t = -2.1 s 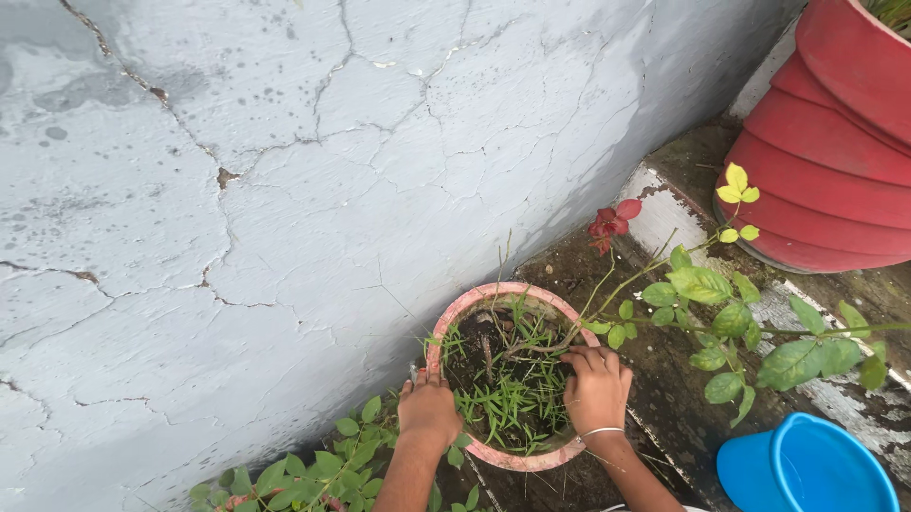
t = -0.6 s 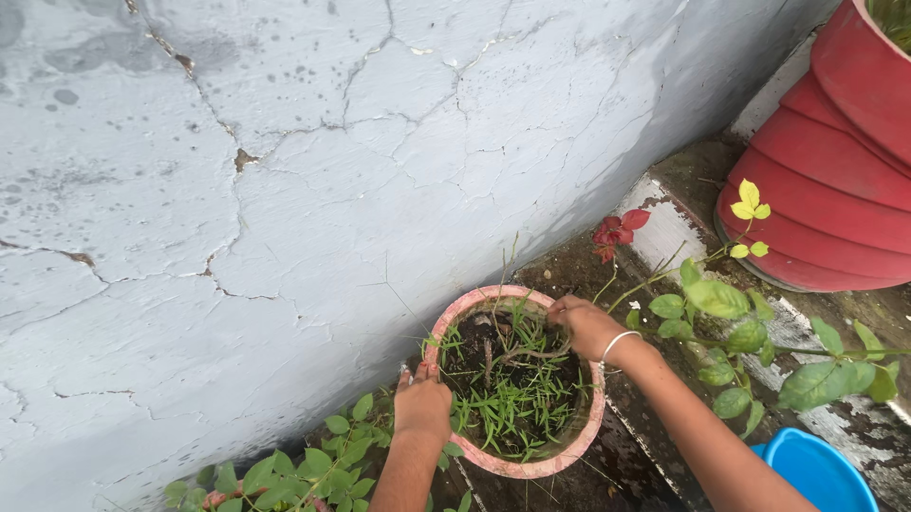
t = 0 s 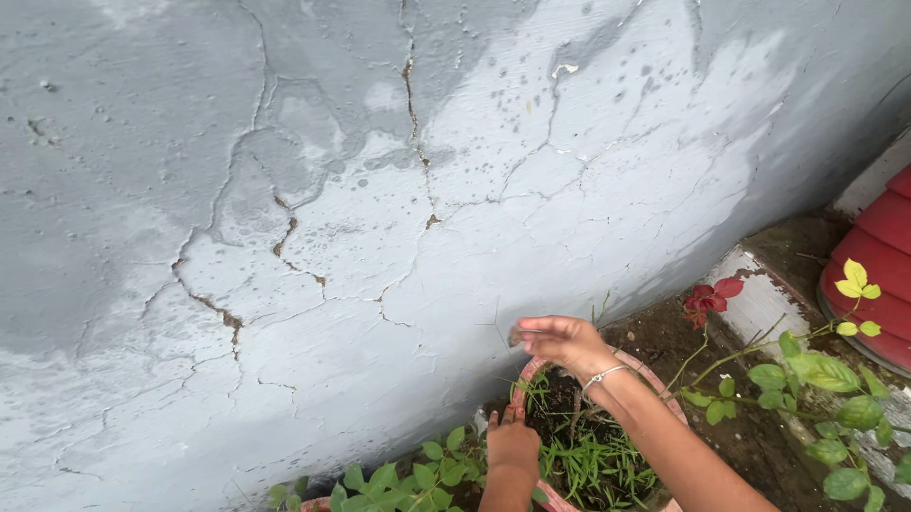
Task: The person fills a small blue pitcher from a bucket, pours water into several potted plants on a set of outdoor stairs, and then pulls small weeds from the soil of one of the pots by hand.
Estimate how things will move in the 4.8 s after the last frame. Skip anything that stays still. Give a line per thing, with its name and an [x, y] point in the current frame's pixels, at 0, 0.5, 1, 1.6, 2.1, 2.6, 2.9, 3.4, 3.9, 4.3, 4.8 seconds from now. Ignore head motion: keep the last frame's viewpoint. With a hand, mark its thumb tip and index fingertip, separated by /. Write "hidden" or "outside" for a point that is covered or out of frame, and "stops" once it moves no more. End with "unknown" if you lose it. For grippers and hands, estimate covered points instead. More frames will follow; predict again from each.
dry brown leaf: [569, 366] [569, 366] [574, 366] [591, 358] [464, 390] hidden hidden hidden hidden hidden hidden
right hand: [530, 344]/[525, 326] [633, 361]/[622, 352] [605, 390]/[571, 372] [615, 377]/[591, 363] [530, 367]/[506, 355] [611, 381]/[596, 380] [608, 391]/[588, 385] [611, 379]/[601, 361] [602, 339]/[589, 329] [603, 383]/[589, 371] [608, 375]/[596, 364]

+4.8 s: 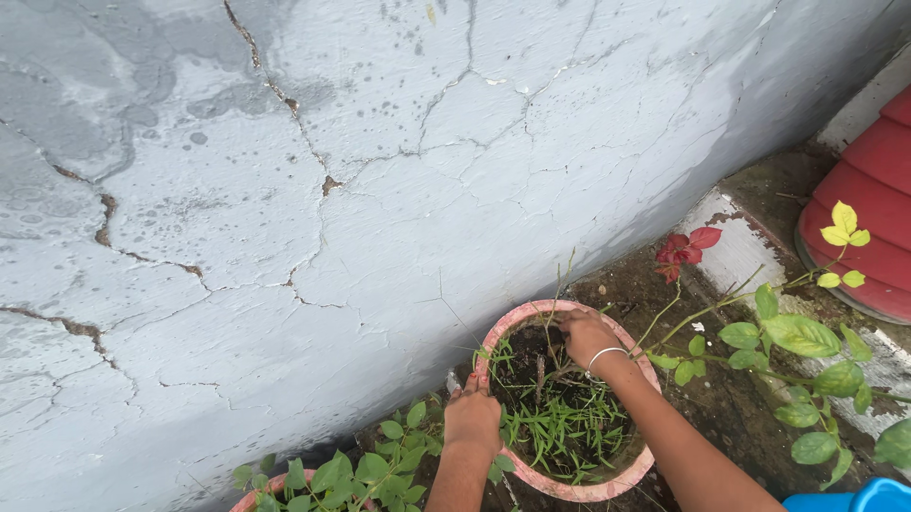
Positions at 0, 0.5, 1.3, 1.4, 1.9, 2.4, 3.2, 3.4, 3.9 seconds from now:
left hand: [493, 443]/[485, 405] [497, 440]/[490, 402] [488, 429]/[488, 403] [489, 434]/[490, 403] [481, 433]/[467, 415] [408, 427]/[387, 409] outside/[264, 413] outside/[225, 423] outside
right hand: [573, 339]/[561, 328] [528, 320]/[518, 311] [570, 365]/[555, 360] [575, 358]/[553, 350] [521, 333]/[495, 315] [492, 345]/[477, 311] outside/[436, 478] outside/[416, 495] outside

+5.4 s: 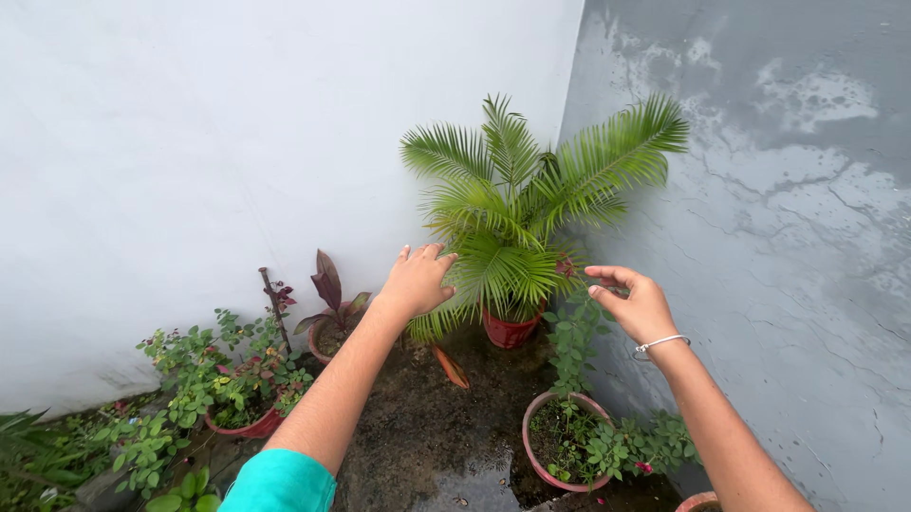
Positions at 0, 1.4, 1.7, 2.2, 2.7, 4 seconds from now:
left hand: [452, 293]/[451, 255] [183, 264]/[167, 230] [177, 258]/[164, 226] [140, 271]/[125, 244] [135, 286]/[120, 265] [73, 365]/[42, 358]
right hand: [592, 291]/[589, 271] [296, 210]/[289, 199] [265, 212]/[260, 204] [236, 214]/[232, 208] [207, 231]/[203, 226] [87, 294]/[80, 293]

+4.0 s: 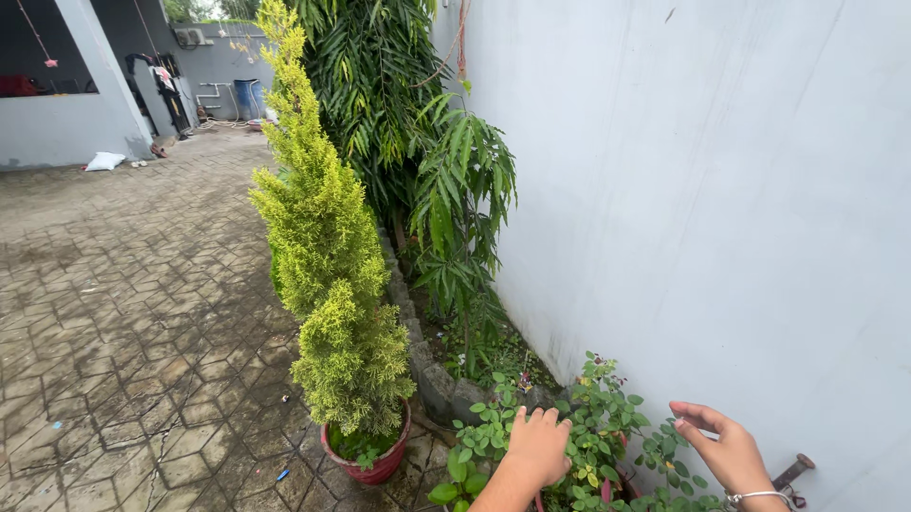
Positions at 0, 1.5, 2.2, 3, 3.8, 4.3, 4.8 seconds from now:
left hand: [566, 461]/[564, 418] [311, 440]/[299, 384] [239, 404]/[224, 356] [218, 380]/[216, 339] [211, 321]/[222, 287] [278, 304]/[291, 276] [286, 321]/[294, 299]
right hand: [677, 421]/[674, 406] [416, 350]/[412, 337] [366, 347]/[362, 334] [326, 363]/[324, 352] [328, 295]/[335, 287] [357, 279]/[364, 271] [331, 328]/[350, 308]

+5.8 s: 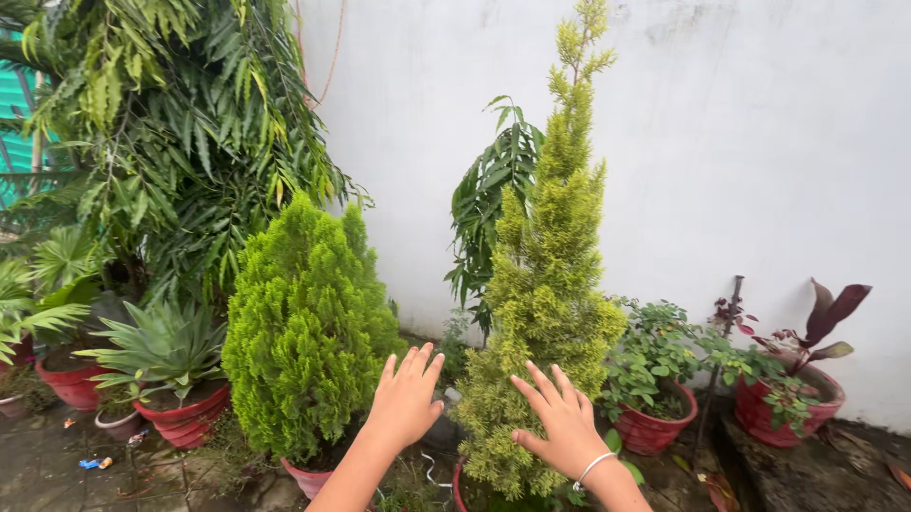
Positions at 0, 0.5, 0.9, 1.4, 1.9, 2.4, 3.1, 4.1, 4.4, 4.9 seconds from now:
left hand: [438, 402]/[440, 351] [558, 400]/[568, 350] [636, 403]/[651, 355] [681, 349]/[691, 312] [737, 334]/[744, 302] [722, 332]/[720, 302] [698, 299]/[696, 272] [801, 276]/[813, 253] [890, 285]/outside outside
right hand: [515, 435]/[514, 375] [629, 448]/[636, 390] [731, 475]/[742, 416] [784, 428]/[798, 390] [819, 360]/[826, 331] [763, 322]/[761, 298] [747, 290]/[744, 272] [880, 300]/[888, 286] outside outside

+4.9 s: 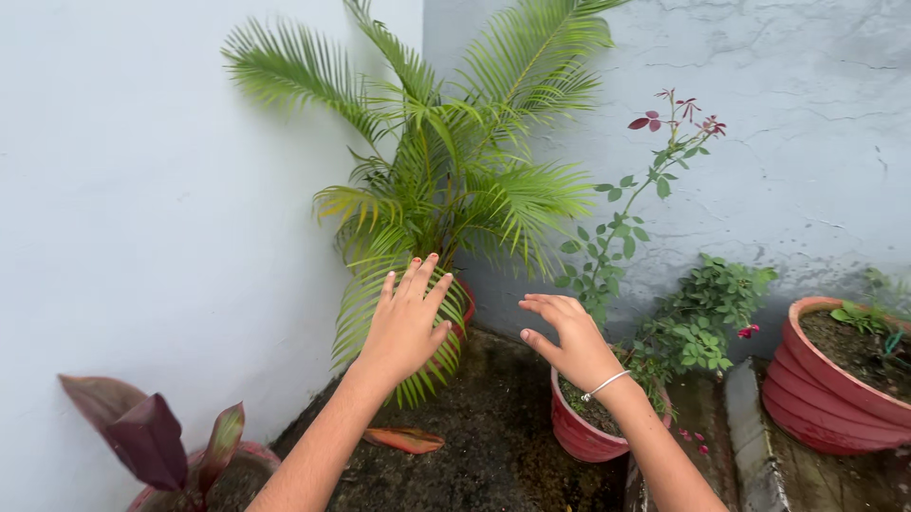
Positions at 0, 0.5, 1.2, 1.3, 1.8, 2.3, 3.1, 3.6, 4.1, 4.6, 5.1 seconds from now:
left hand: [445, 324]/[445, 273] [551, 273]/[567, 227] [898, 319]/outside outside outside outside outside outside outside outside outside
right hand: [522, 336]/[522, 304] [635, 308]/[644, 281] outside outside outside outside outside outside outside outside outside

